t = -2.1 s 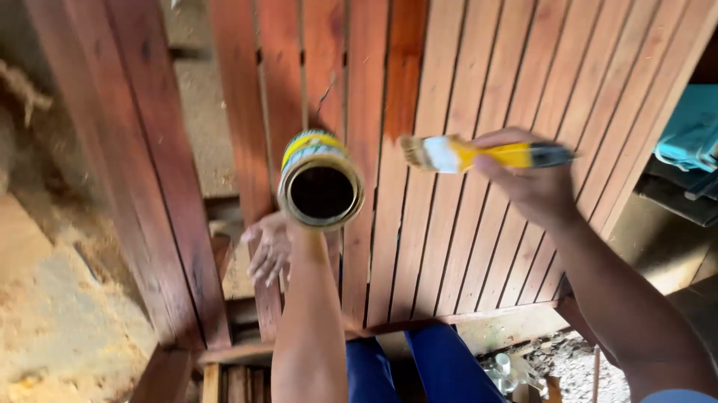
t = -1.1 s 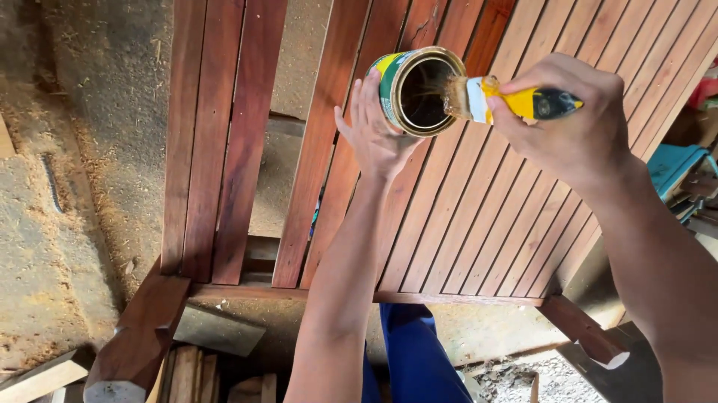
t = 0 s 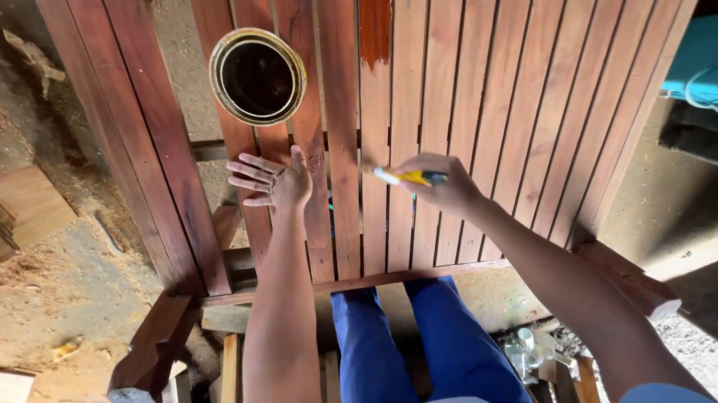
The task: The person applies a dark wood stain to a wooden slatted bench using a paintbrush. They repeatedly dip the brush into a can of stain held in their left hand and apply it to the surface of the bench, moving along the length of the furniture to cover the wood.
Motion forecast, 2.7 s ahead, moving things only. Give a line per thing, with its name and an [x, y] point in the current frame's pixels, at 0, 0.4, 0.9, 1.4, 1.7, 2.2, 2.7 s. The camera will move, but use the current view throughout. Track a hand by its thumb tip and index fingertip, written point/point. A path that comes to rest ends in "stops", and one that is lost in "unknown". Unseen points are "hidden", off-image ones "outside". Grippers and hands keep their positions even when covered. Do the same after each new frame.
yellow-handled paintbrush: [404, 176] [404, 176] [402, 91] outside [406, 93] [415, 101] [400, 223]
left hand: [291, 145]/[239, 155] [298, 136]/[291, 175] [292, 139]/[266, 166] [291, 137]/[255, 161] [291, 139]/[257, 160] [296, 135]/[291, 176] [295, 134]/[293, 171]
right hand: [405, 177]/[401, 163] [415, 181]/[405, 170] [398, 99]/[398, 88] outside [406, 101]/[409, 85] [410, 112]/[412, 102] [406, 232]/[400, 224]

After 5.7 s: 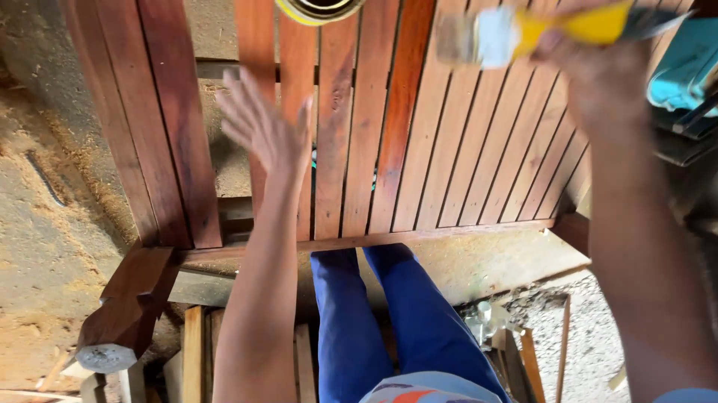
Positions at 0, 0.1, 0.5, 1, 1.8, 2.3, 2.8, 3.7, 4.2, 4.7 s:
yellow-handled paintbrush: [544, 31] [529, 84] [495, 107] [525, 56] [498, 66] [453, 190] [462, 217] [445, 252] [444, 251] [437, 227]
left hand: [315, 97]/[241, 74] [314, 129]/[253, 110] [330, 157]/[274, 145] [336, 155]/[278, 142] [332, 157]/[275, 144] [331, 154]/[276, 141] [334, 155]/[276, 143] [331, 155]/[272, 147] stops
right hand: [532, 67]/[563, 45] [518, 92]/[541, 72] [483, 129]/[487, 118] [505, 76]/[517, 57] [483, 97]/[489, 88] [455, 213]/[458, 202] [469, 219]/[468, 208] [445, 263]/[448, 257] [438, 252]/[441, 245] [441, 239]/[443, 232]

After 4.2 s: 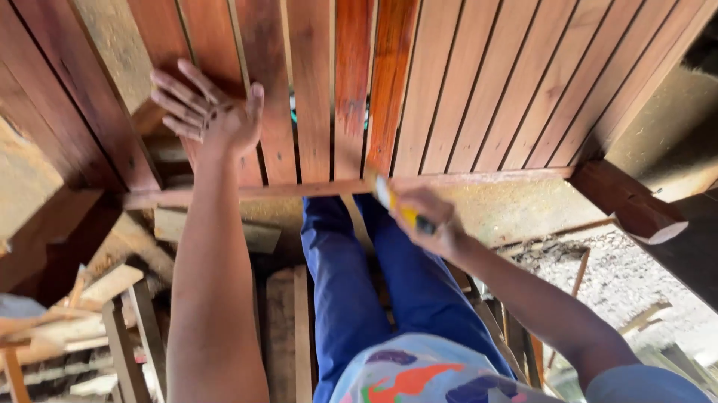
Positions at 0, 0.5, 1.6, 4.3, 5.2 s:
yellow-handled paintbrush: [399, 204] [388, 174] [384, 145] hidden hidden
left hand: [258, 74]/[174, 57] [257, 70]/[174, 58] [259, 72]/[175, 59] outside outside
right hand: [394, 205]/[395, 197] [394, 189]/[393, 182] [383, 167]/[385, 156] unknown

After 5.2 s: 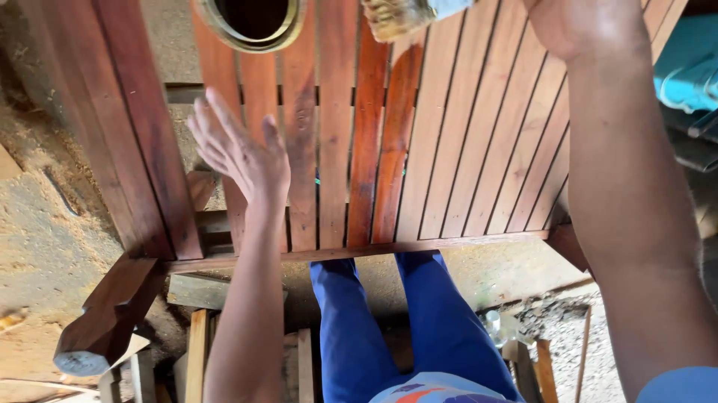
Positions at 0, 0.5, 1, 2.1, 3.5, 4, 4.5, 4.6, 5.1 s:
yellow-handled paintbrush: hidden [540, 91] outside outside [448, 13] [462, 53] [435, 124] [444, 108] outside
left hand: [272, 112]/[214, 94] [333, 93]/[284, 130] [335, 83]/[315, 132] [332, 88]/[318, 132] [329, 98]/[318, 141] [333, 88]/[321, 136] [344, 79]/[329, 133] [339, 82]/[325, 132] [324, 92]/[237, 99]

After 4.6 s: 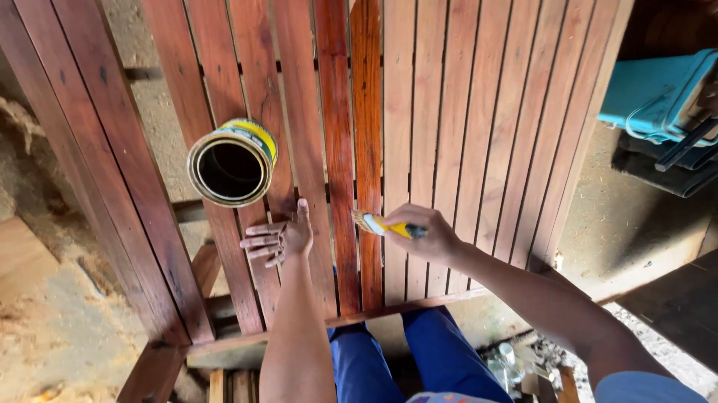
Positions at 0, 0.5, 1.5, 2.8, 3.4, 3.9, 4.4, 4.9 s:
yellow and green stain can: [233, 162] [233, 162] [385, 309] outside outside outside outside outside
yellow-handled paintbrush: [388, 227] [229, 174] outside outside outside outside outside outside
left hand: [310, 199]/[307, 228] [298, 210]/[229, 224] [401, 385]/[333, 365] outside outside outside outside outside
right hand: [387, 236]/[382, 225] [225, 183]/[220, 172] outside outside outside outside outside outside

